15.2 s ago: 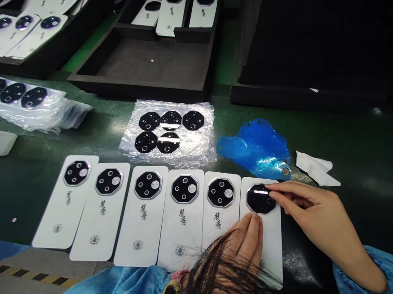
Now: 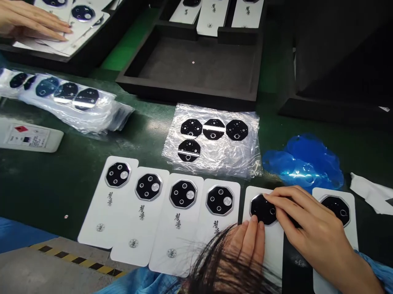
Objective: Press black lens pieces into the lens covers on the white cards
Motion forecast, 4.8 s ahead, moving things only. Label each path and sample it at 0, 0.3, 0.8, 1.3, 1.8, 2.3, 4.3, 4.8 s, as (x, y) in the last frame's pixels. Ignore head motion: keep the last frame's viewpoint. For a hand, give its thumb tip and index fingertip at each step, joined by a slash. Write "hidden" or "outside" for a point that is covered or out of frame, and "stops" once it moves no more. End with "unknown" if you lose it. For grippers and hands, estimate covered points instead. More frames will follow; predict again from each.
white card with lens cover: (265, 241) (264, 240) (266, 244) (272, 261) outside outside hidden hidden
black octagonal lens piece: (264, 210) (263, 209) (265, 210) (274, 223) outside outside outside outside
left hand: (250, 251)/(259, 227) (251, 247)/(261, 226) (253, 256)/(260, 227) (255, 261)/(264, 241) outside outside unknown

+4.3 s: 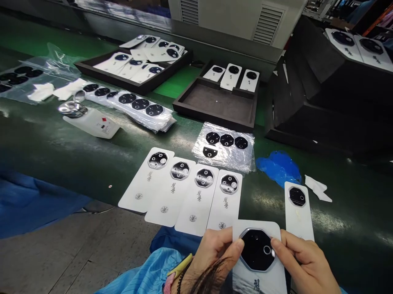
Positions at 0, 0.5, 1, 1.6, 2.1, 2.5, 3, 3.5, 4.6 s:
white card with lens cover: (259, 274) (260, 272) (256, 267) (259, 221) stops
white card with lens cover: (225, 204) (225, 204) (225, 204) (225, 207) (232, 208) (229, 205) (228, 213) (228, 213) (232, 206)
black octagonal lens piece: (257, 249) (257, 250) (253, 242) (262, 193) stops
black octagonal lens piece: (210, 152) (210, 152) (210, 152) (210, 152) (210, 151) (212, 151) (224, 193) (231, 196) (232, 185)
left hand: (249, 237)/(261, 249) (243, 239)/(250, 245) (247, 237)/(260, 241) (224, 231)/(235, 223) (238, 236)/(239, 229) (234, 232)/(238, 227) (206, 190)/(210, 200) (224, 193)/(216, 207) (224, 206)/(231, 197)

